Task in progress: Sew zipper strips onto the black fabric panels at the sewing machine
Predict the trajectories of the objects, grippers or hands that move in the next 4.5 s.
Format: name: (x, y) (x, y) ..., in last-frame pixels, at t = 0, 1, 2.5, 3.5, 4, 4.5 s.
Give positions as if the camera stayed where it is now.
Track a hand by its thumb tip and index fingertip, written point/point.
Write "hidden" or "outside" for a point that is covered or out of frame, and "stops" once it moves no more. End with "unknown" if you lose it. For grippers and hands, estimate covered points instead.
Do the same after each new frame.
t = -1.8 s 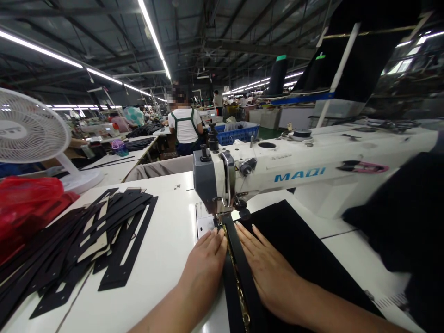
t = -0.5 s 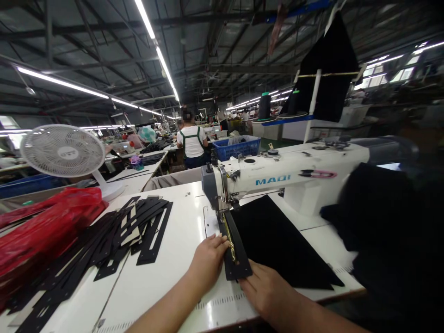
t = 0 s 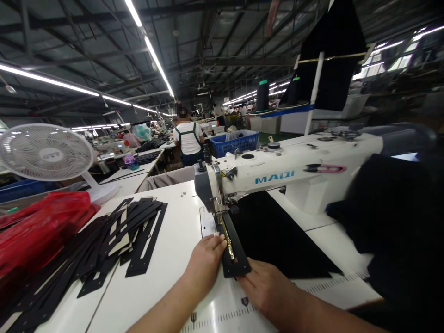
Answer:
black fabric panel with gold zipper strip: (267, 236) (260, 221) (258, 214) (252, 210) stops
left hand: (221, 249)/(229, 242) (222, 254)/(227, 250) (220, 234)/(228, 232) (219, 230)/(222, 231) stops
right hand: (241, 281)/(231, 281) (228, 228)/(225, 232) (238, 242)/(232, 241) (229, 225)/(222, 226) stops

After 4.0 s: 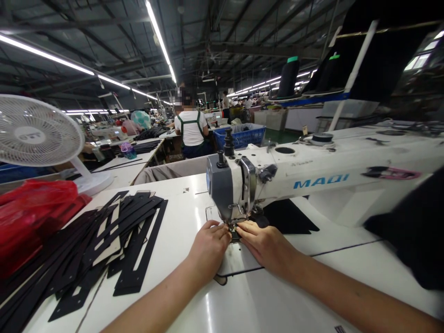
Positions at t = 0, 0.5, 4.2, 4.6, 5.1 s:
black fabric panel with gold zipper strip: (277, 218) (277, 219) (320, 286) (308, 284) (306, 304)
left hand: (230, 237)/(233, 239) (229, 236)/(233, 238) outside/(333, 311) (271, 296)/(277, 268) (231, 246)/(236, 241)
right hand: (244, 235)/(234, 236) (243, 233)/(233, 234) (256, 203)/(251, 193) (260, 203)/(255, 200) (283, 250)/(280, 251)

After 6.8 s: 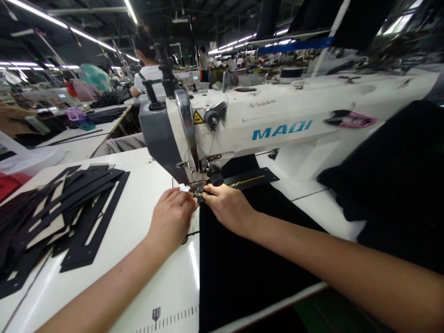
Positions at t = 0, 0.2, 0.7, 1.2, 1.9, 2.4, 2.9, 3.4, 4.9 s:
black fabric panel with gold zipper strip: (250, 240) (250, 239) (251, 234) (236, 235) (250, 277) (287, 248) (263, 244) (263, 250) (252, 239)
left hand: (196, 203)/(198, 206) (197, 202)/(197, 207) (194, 200)/(196, 203) (212, 261)/(217, 231) (215, 226)/(212, 230) (187, 263)/(193, 280) (195, 231)/(210, 214) (200, 233)/(210, 214) (194, 238)/(208, 217)
right hand: (208, 200)/(204, 200) (208, 200)/(203, 200) (204, 197)/(199, 199) (251, 269)/(241, 251) outside unknown

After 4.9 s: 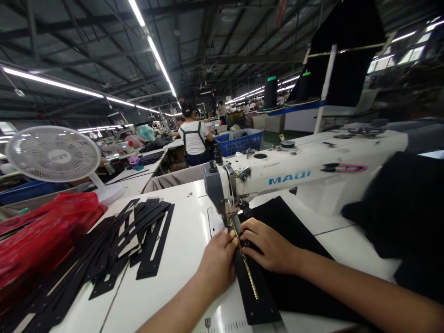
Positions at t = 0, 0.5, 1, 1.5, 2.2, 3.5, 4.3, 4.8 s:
black fabric panel with gold zipper strip: (284, 264) (294, 259) (295, 259) (280, 240) (277, 229) (272, 224) (267, 224) (273, 222)
left hand: (234, 259)/(244, 241) (237, 277)/(249, 261) (235, 276)/(248, 262) (234, 251)/(243, 244) (231, 256)/(242, 244) (227, 245)/(238, 237) (233, 252)/(242, 253) (233, 252)/(240, 247)
right hand: (245, 246)/(242, 245) (260, 292)/(251, 276) (262, 300)/(244, 285) (255, 266)/(240, 261) (239, 229)/(240, 224) (245, 235)/(232, 233) (298, 217)/(300, 219) (242, 253)/(233, 241)

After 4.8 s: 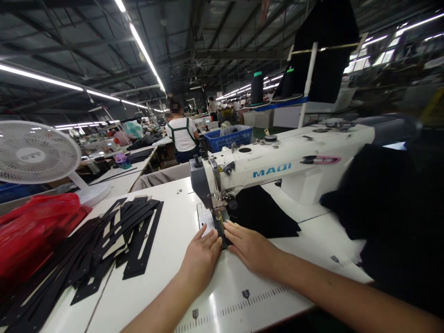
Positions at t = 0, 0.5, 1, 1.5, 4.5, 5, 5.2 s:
black fabric panel with gold zipper strip: (257, 215) (252, 208) (250, 206) (251, 206) (268, 248) (270, 254) (265, 253)
left hand: (219, 246)/(226, 241) (216, 232)/(221, 229) (216, 227)/(219, 227) (215, 224)/(218, 226) (217, 245)/(221, 231) (216, 227)/(222, 229) (216, 225)/(221, 229)
right hand: (228, 246)/(219, 235) (228, 231)/(218, 222) (227, 225)/(220, 224) (227, 222)/(218, 224) (230, 204)/(231, 205) (226, 224)/(218, 221) (226, 223)/(220, 223)

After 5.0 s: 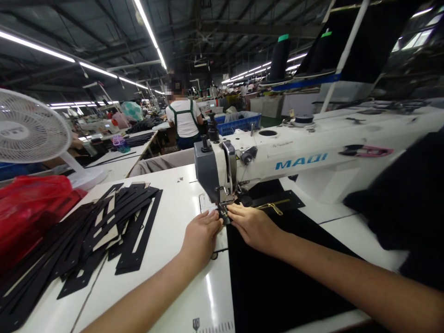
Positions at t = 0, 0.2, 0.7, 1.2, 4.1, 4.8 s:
black fabric panel with gold zipper strip: (284, 259) (278, 256) (279, 251) (279, 250) hidden hidden
left hand: (221, 223)/(227, 224) (221, 220)/(226, 224) (220, 219)/(225, 223) (218, 218)/(224, 221) (206, 268)/(200, 231) unknown
right hand: (233, 220)/(223, 216) (233, 219)/(225, 217) (232, 217)/(224, 215) (232, 216)/(226, 215) outside/(402, 332) unknown

